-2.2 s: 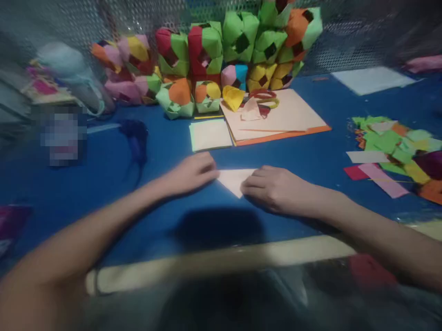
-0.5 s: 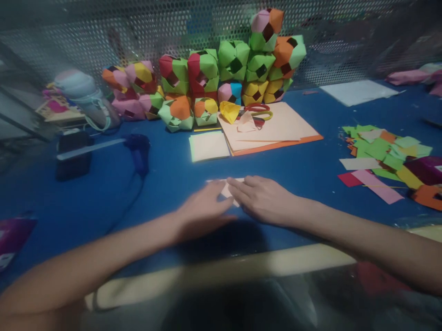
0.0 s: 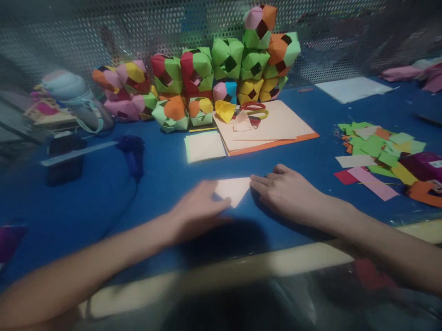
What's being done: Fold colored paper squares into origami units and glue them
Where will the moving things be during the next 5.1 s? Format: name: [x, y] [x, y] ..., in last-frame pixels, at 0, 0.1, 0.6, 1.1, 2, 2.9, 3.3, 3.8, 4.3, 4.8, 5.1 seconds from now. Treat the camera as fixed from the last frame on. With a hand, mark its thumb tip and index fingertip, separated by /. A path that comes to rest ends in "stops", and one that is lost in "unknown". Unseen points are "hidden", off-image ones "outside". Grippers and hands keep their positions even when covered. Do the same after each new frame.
small peach paper square: [233, 189] [234, 188] [233, 191] [228, 191] [232, 186] [232, 194] [230, 175] [225, 185] [224, 182] [230, 188] [229, 190]
left hand: [228, 218]/[225, 204] [228, 217]/[223, 202] [224, 196]/[222, 192] [220, 183]/[220, 188] [231, 207]/[226, 194] [218, 180]/[215, 183] [214, 167]/[214, 168] [222, 174]/[221, 166] [213, 187]/[220, 172] [211, 187]/[220, 182] [213, 187]/[220, 185]
right hand: [262, 188]/[261, 191] [266, 185]/[268, 190] [248, 175]/[241, 171] [241, 167]/[238, 157] [233, 176]/[245, 182] [237, 184]/[240, 187] [242, 170]/[249, 180] [237, 188]/[244, 199] [244, 174]/[238, 168] [239, 179]/[241, 180] [234, 180]/[229, 170]

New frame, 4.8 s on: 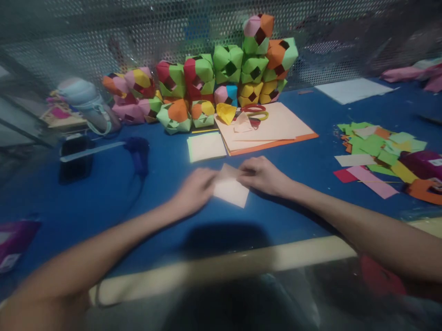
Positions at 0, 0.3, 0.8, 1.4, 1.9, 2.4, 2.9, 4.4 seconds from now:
left hand: [213, 185]/[221, 181] [214, 185]/[221, 184] [215, 190]/[220, 195] [212, 193]/[219, 199] [213, 193]/[220, 199] [213, 193]/[219, 199] [209, 192]/[215, 198] [239, 216]/[231, 206]
right hand: [239, 178]/[241, 179] [235, 178]/[229, 169] [242, 186]/[240, 189] [246, 191]/[245, 194] [247, 193]/[247, 194] [249, 197]/[247, 196] [245, 203]/[246, 198] [243, 204]/[242, 198]

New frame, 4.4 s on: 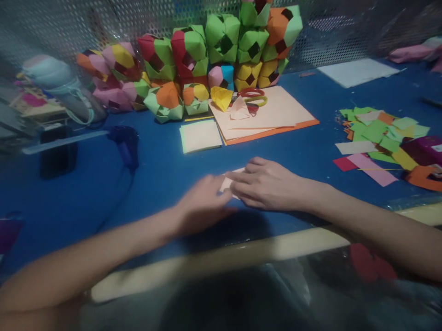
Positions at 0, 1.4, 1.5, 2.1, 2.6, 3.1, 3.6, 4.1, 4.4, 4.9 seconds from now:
small peach paper square: [228, 184] [231, 180] [232, 180] [223, 167] [221, 169] [226, 181] [228, 191] [229, 181] [226, 182] [223, 179]
left hand: [235, 208]/[227, 198] [211, 183]/[202, 186] [216, 182]/[212, 177] [208, 170]/[206, 174] [211, 174]/[208, 162] [209, 181]/[213, 178] [213, 183]/[217, 189] [213, 182]/[215, 179] [218, 181]/[220, 165] [216, 178]/[215, 162]
right hand: [239, 196]/[238, 189] [245, 164]/[241, 163] [245, 165]/[240, 166] [239, 154]/[240, 145] [236, 168]/[228, 155] [236, 177]/[225, 163] [236, 178]/[221, 178] [241, 168]/[232, 158] [238, 168]/[231, 158] [236, 169]/[230, 159]

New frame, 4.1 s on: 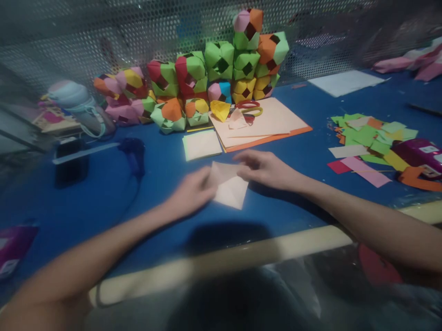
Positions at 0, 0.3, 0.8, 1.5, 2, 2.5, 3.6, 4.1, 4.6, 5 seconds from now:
small peach paper square: [229, 186] [227, 187] [224, 184] [229, 195] [232, 200] [233, 202] [222, 196] [223, 200] stops
left hand: [215, 187]/[216, 184] [219, 185]/[221, 171] [217, 183]/[216, 168] [220, 181]/[224, 180] [226, 189]/[224, 200] [230, 189]/[229, 195] [223, 181]/[224, 186] [222, 178]/[224, 180] [220, 178]/[222, 179] [220, 180]/[220, 178]
right hand: [240, 173]/[232, 164] [237, 173]/[231, 164] [235, 174]/[230, 165] [234, 169]/[235, 171] [229, 176]/[232, 178] [228, 176]/[230, 181] [225, 183]/[232, 185] [228, 183]/[233, 190] stops

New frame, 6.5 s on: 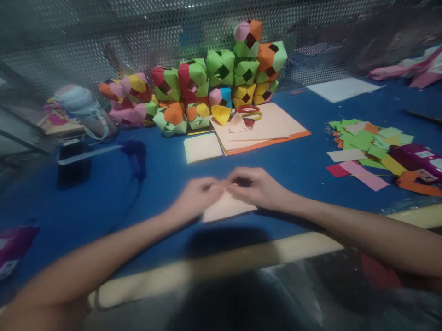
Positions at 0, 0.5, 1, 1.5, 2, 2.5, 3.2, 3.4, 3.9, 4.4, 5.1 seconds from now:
small peach paper square: [227, 204] [228, 204] [228, 202] [227, 201] [228, 201] [232, 198] [225, 200] [223, 199] [223, 199] [220, 196] [221, 201]
left hand: [224, 190]/[224, 197] [224, 190]/[228, 192] [229, 193]/[229, 192] [226, 190]/[227, 191] [226, 190]/[226, 191] [226, 196]/[228, 185] [222, 185]/[221, 194] [222, 184]/[219, 191] [218, 180]/[220, 183] [218, 185]/[221, 188] [219, 185]/[223, 190]

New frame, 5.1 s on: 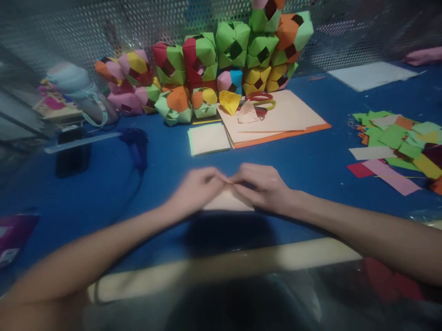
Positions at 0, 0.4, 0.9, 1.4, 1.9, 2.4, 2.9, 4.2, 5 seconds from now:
small peach paper square: [227, 198] [227, 191] [224, 194] [227, 194] [230, 188] [228, 194] [227, 190] [228, 199] [230, 192]
left hand: [225, 180]/[229, 186] [223, 183]/[231, 183] [228, 185]/[230, 184] [228, 181]/[229, 182] [223, 179]/[229, 170] [232, 180]/[228, 182] [225, 178]/[223, 182] [230, 184]/[227, 190] [225, 183]/[232, 174]
right hand: [236, 183]/[231, 188] [237, 185]/[234, 187] [235, 191]/[238, 191] [233, 183]/[231, 181] [237, 174]/[237, 175] [230, 184]/[230, 178] [234, 176]/[234, 180] [231, 183]/[231, 187] [237, 176]/[234, 180]

